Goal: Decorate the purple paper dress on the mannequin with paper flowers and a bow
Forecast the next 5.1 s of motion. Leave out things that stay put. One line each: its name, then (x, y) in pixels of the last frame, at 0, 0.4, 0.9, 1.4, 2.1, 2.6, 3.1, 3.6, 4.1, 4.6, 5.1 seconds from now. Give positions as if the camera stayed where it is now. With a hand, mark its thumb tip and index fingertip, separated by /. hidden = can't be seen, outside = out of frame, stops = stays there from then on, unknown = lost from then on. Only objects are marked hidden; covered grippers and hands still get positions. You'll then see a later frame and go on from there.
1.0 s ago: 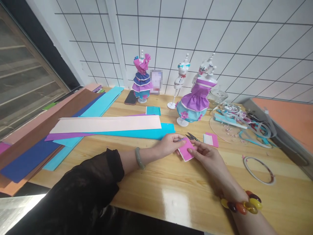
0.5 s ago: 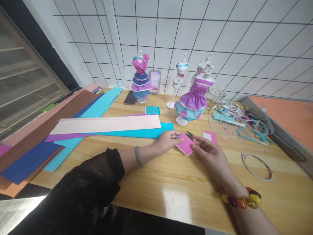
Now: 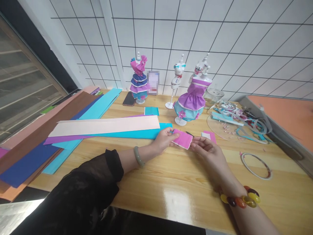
pink folded paper piece with white edge: (182, 139) (184, 141) (185, 142) (185, 143) (185, 142) (185, 143) (186, 142) (188, 142) (190, 144) stops
left hand: (182, 134)/(178, 133) (184, 137)/(179, 134) (185, 138)/(179, 135) (183, 136)/(182, 136) (183, 137)/(181, 134) (183, 137)/(182, 133) (184, 137)/(183, 132) (184, 139)/(183, 138) (188, 142)/(183, 142) (189, 145)/(183, 145) (190, 145)/(183, 145)
right hand: (192, 144)/(193, 140) (191, 144)/(190, 141) (190, 144)/(191, 145) (191, 144)/(192, 147) (192, 143)/(193, 147) (192, 143)/(194, 146) (192, 143)/(195, 135) (194, 143)/(194, 144) (197, 141)/(197, 139) (199, 140)/(202, 134) (199, 140)/(201, 134)

